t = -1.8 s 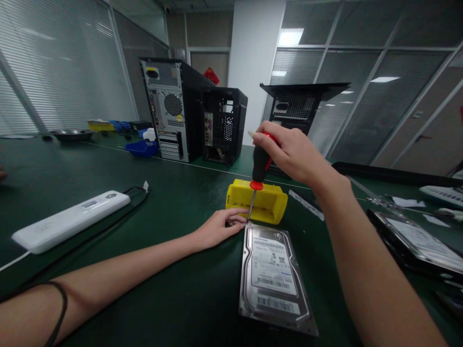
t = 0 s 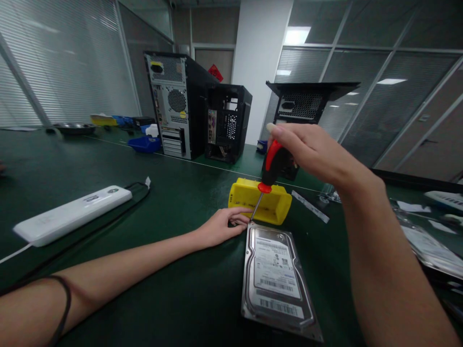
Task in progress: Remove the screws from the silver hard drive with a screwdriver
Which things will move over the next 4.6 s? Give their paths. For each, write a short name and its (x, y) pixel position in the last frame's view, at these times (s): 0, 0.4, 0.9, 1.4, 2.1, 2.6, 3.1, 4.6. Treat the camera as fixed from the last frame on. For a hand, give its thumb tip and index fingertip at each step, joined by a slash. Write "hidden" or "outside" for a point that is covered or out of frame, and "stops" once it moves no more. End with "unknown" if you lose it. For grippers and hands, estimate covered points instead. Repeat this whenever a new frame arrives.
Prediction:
right hand: (268, 132)/(277, 156) (253, 139)/(251, 150) (253, 143)/(253, 154) (259, 140)/(256, 146) (266, 135)/(270, 153) (269, 136)/(276, 154) (275, 133)/(275, 151) (256, 137)/(255, 145)

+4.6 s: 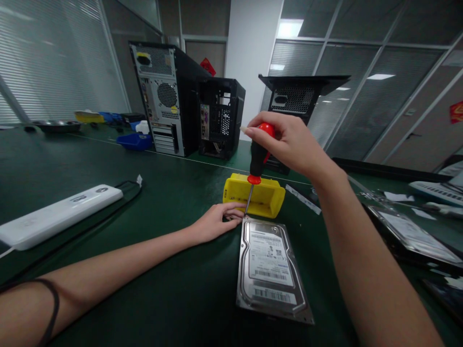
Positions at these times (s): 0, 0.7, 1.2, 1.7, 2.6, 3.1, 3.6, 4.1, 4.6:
right hand: (247, 129)/(247, 138) (256, 125)/(257, 141) (256, 121)/(240, 129) unknown

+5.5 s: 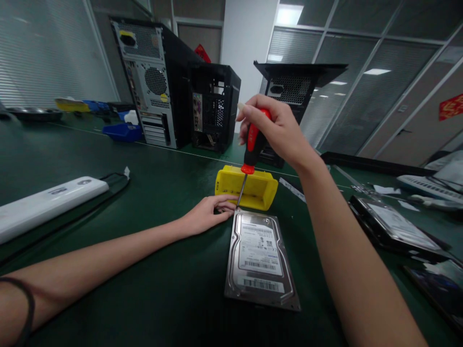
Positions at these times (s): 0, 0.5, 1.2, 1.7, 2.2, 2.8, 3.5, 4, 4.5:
right hand: (243, 103)/(242, 123) (237, 119)/(234, 124) (241, 108)/(244, 130) (235, 118)/(234, 127) (242, 111)/(228, 119) (242, 114)/(243, 128) (244, 115)/(242, 126) (243, 111)/(249, 133) (246, 110)/(251, 134)

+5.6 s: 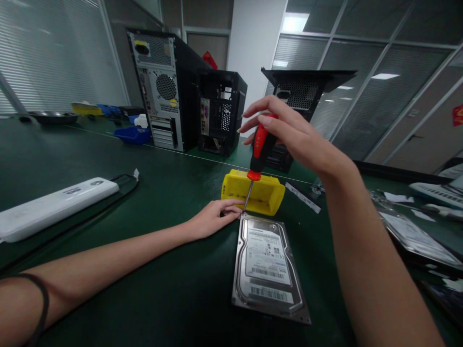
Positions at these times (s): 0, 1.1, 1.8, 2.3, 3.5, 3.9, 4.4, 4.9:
red and black screwdriver: (256, 166) (253, 165) (258, 168) (262, 167) (266, 168) (257, 165) stops
right hand: (258, 117)/(244, 123) (246, 128)/(247, 135) (253, 121)/(261, 145) (262, 122)/(252, 130) (261, 121)/(268, 132) (255, 120)/(263, 136) (255, 118)/(258, 134) (252, 118)/(271, 145)

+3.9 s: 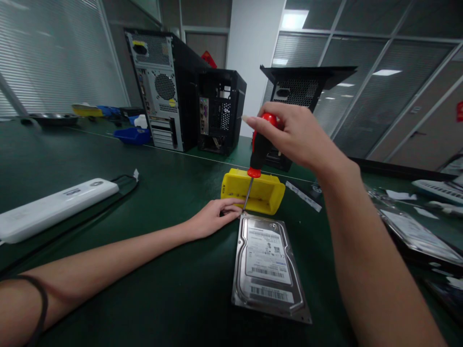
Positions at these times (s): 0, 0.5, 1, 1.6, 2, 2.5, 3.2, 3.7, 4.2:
red and black screwdriver: (256, 164) (259, 166) (257, 166) (261, 167) (255, 165) (258, 166) (260, 162) (322, 162) (314, 165)
left hand: (241, 214)/(248, 202) (241, 214)/(248, 203) (241, 214)/(247, 203) (241, 214)/(248, 203) (241, 214)/(247, 203) (241, 214)/(248, 204) (243, 216)/(250, 211) (243, 214)/(251, 210) (244, 214)/(245, 214)
right hand: (253, 118)/(262, 135) (253, 116)/(257, 133) (250, 115)/(270, 143) (266, 110)/(263, 141) (252, 113)/(243, 128) (243, 117)/(251, 134) (255, 131)/(267, 117) (328, 130)/(327, 130) (312, 137)/(314, 136)

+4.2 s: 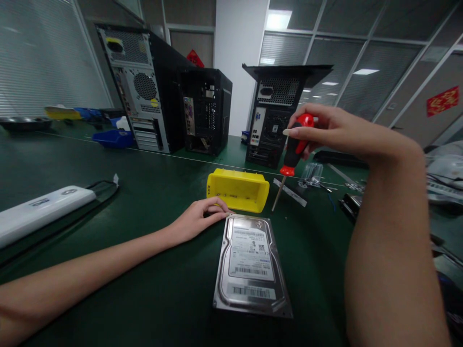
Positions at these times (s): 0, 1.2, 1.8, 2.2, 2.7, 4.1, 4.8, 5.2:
red and black screwdriver: (291, 161) (284, 165) stops
left hand: (228, 214)/(229, 214) (228, 214)/(231, 214) (228, 213)/(232, 208) (228, 213)/(236, 206) (270, 243)/(273, 220) (268, 239)/(270, 221) stops
right hand: (286, 134)/(289, 132) (275, 140)/(279, 139) (276, 140)/(279, 140) (276, 145)/(279, 140) (270, 150)/(272, 143) stops

